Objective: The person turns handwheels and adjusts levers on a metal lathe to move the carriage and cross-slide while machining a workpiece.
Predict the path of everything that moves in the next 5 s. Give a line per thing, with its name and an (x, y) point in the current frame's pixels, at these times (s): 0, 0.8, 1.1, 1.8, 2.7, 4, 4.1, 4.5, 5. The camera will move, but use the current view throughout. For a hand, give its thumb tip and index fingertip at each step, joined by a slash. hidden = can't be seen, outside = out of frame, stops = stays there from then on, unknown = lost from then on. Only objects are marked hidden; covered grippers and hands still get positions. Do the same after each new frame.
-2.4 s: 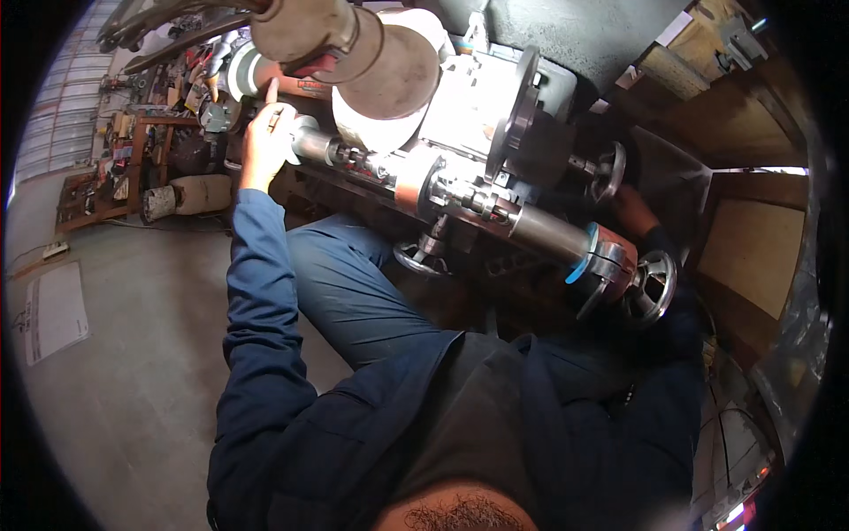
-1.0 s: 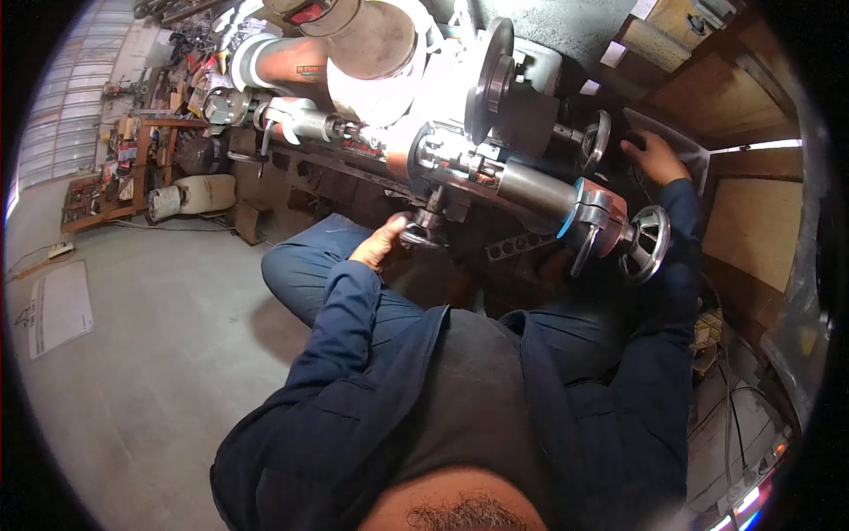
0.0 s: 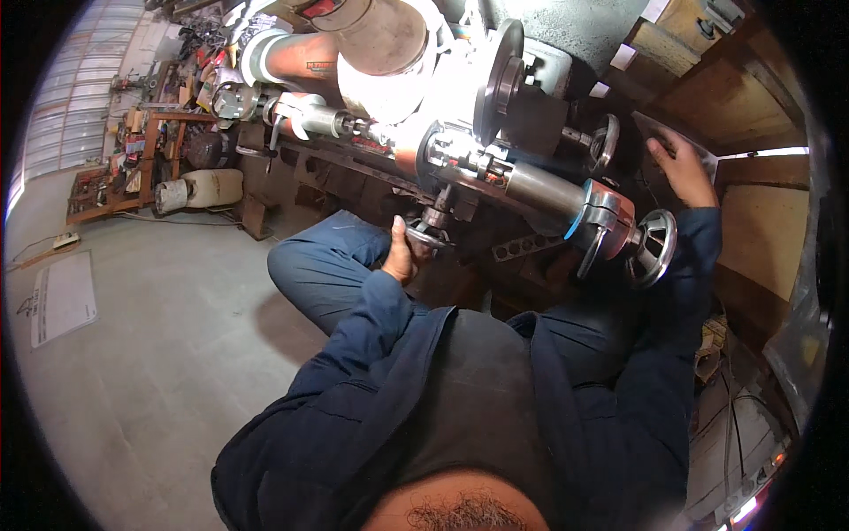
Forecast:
left hand: (396, 218)/(412, 203) (388, 202)/(444, 215) (399, 201)/(448, 211) (401, 205)/(443, 224) (448, 239)/(417, 206) (397, 147)/(377, 129) (390, 149)/(375, 130) (378, 152)/(372, 131) (396, 149)/(372, 130)
right hand: (650, 140)/(652, 123) (611, 173)/(607, 166) (622, 143)/(620, 160) (633, 123)/(635, 153) (689, 160)/(688, 170) (659, 244)/(669, 193) (657, 243)/(668, 194) (654, 248)/(668, 202) (542, 212)/(562, 168)

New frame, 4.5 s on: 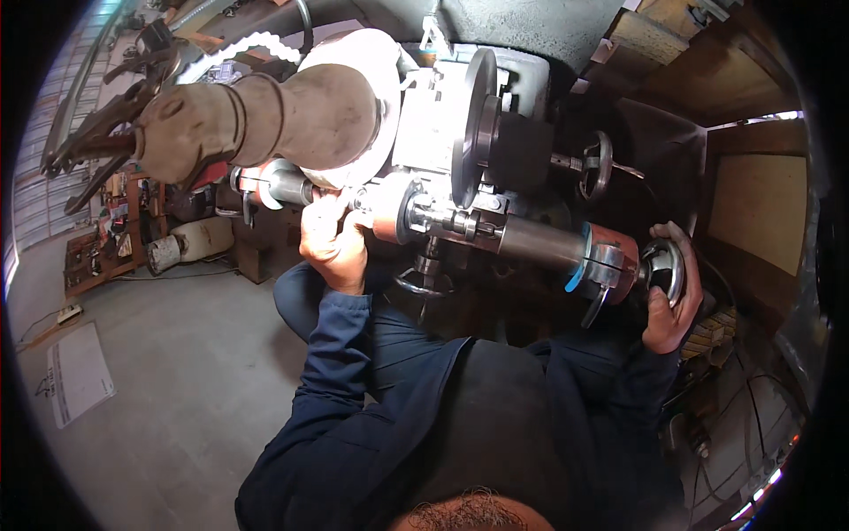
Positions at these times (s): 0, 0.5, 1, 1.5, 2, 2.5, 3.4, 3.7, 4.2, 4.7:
small metal crankshaft workpiece: (397, 208) (399, 207) (403, 203) (409, 201) (411, 204) (417, 202) (403, 208) (396, 209) stops
left hand: (357, 211)/(345, 192) (375, 205)/(346, 190) (351, 190)/(335, 188) (353, 187)/(342, 186) (356, 185)/(345, 187) (356, 183)/(345, 182) (348, 187)/(331, 181) (354, 232)/(354, 228) (418, 293)/(432, 252) (448, 294)/(427, 250)
right hand: (660, 286)/(672, 225) (539, 279)/(557, 230) (470, 227)/(497, 216) (471, 222)/(509, 207) (468, 228)/(494, 208) (458, 214)/(477, 189) (458, 237)/(461, 188) (625, 317)/(686, 289) (682, 285)/(684, 226) (681, 288)/(678, 228)

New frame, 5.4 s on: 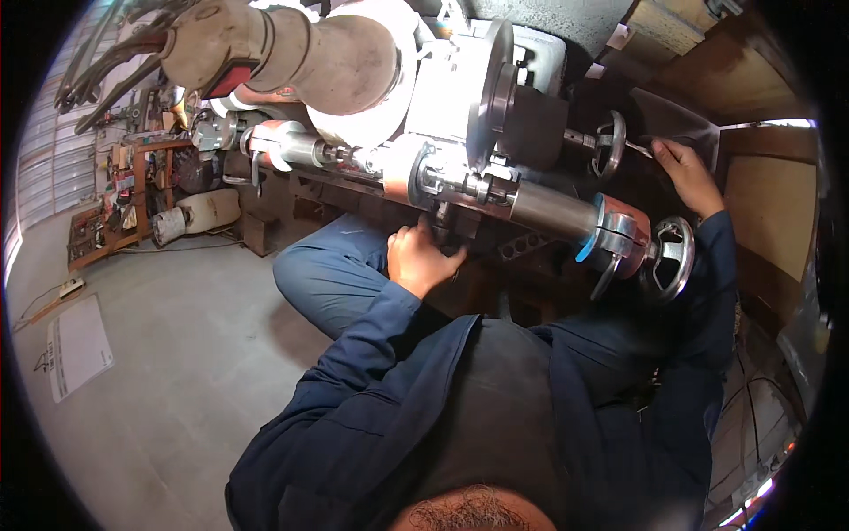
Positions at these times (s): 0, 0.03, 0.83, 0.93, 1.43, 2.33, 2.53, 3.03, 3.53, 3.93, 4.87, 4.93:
left hand: (462, 248)/(431, 222) (461, 247)/(431, 222) (462, 264)/(436, 217) (463, 264)/(435, 216) (448, 267)/(437, 220) (449, 268)/(435, 220) (454, 269)/(436, 227) (454, 267)/(433, 218) (472, 264)/(425, 219) (473, 260)/(427, 217) (240, 77)/(239, 74) (257, 57)/(256, 56)
right hand: (654, 144)/(647, 142) (656, 144)/(650, 143) (658, 158)/(659, 148) (656, 158)/(657, 146) (658, 161)/(661, 150) (657, 161)/(661, 144) (659, 162)/(664, 146) (659, 158)/(662, 144) (656, 153)/(661, 139) (658, 152)/(662, 139) (566, 47)/(564, 39) (545, 39)/(544, 33)

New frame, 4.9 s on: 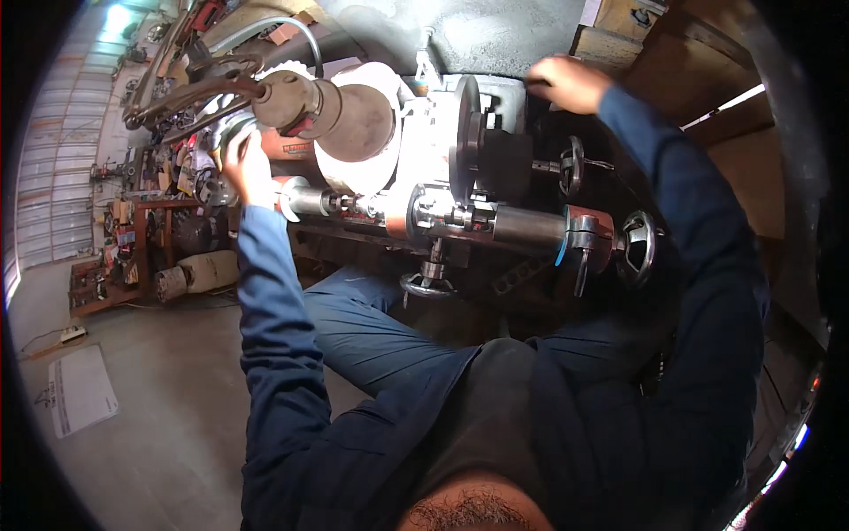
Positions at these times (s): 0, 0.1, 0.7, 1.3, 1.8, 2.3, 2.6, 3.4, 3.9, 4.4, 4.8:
left hand: (254, 130)/(253, 128) (269, 113)/(267, 112) (279, 101)/(274, 114) (280, 96)/(276, 106) (280, 97)/(277, 107) (280, 98)/(274, 108) (279, 97)/(274, 107) (277, 98)/(272, 109) stops
right hand: (534, 88)/(531, 82) (515, 84)/(514, 79) (425, 113)/(422, 105) (422, 112)/(419, 105) (419, 109)/(420, 99) (424, 111)/(417, 103) (417, 111)/(413, 100) (418, 118)/(420, 107) stops

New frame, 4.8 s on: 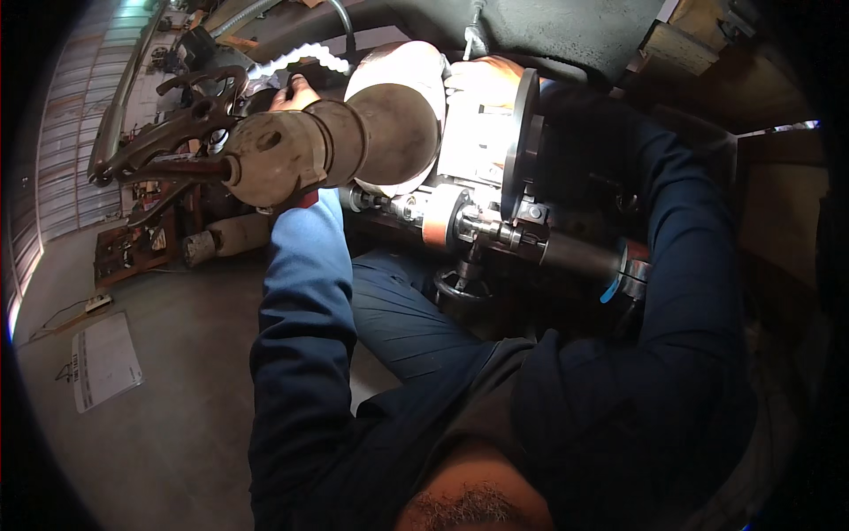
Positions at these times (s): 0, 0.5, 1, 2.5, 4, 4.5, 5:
large chrome spoked handwheel: hidden hidden hidden (679, 249) (691, 270) (694, 266) (686, 267)
left hand: (298, 79)/(292, 94) (298, 79)/(292, 96) (299, 79)/(294, 95) (291, 88)/(289, 85) (306, 180)/(286, 176) (316, 140)/(312, 130) (313, 142)/(309, 136)
right hand: (462, 101)/(455, 94) (462, 100)/(456, 93) (468, 97)/(460, 88) (726, 141)/(732, 118) (691, 291)/(718, 266) (671, 296)/(716, 288) (687, 285)/(714, 263)

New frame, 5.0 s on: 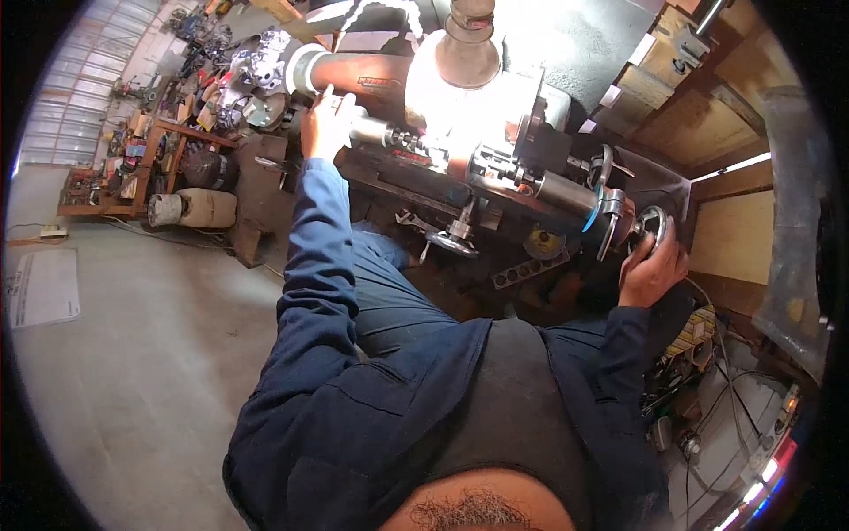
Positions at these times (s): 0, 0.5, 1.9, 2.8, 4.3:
large chrome spoked handwheel: (647, 235) (654, 250) (659, 261) (661, 262) hidden
left hand: (348, 99)/(342, 97) (347, 162)/(341, 155) (437, 227)/(466, 233) (483, 264)/(443, 245) (363, 42)/(355, 45)
right hand: (651, 231)/(670, 216) (642, 259)/(672, 253) (653, 262)/(677, 257) (654, 264)/(678, 260) (497, 89)/(484, 83)

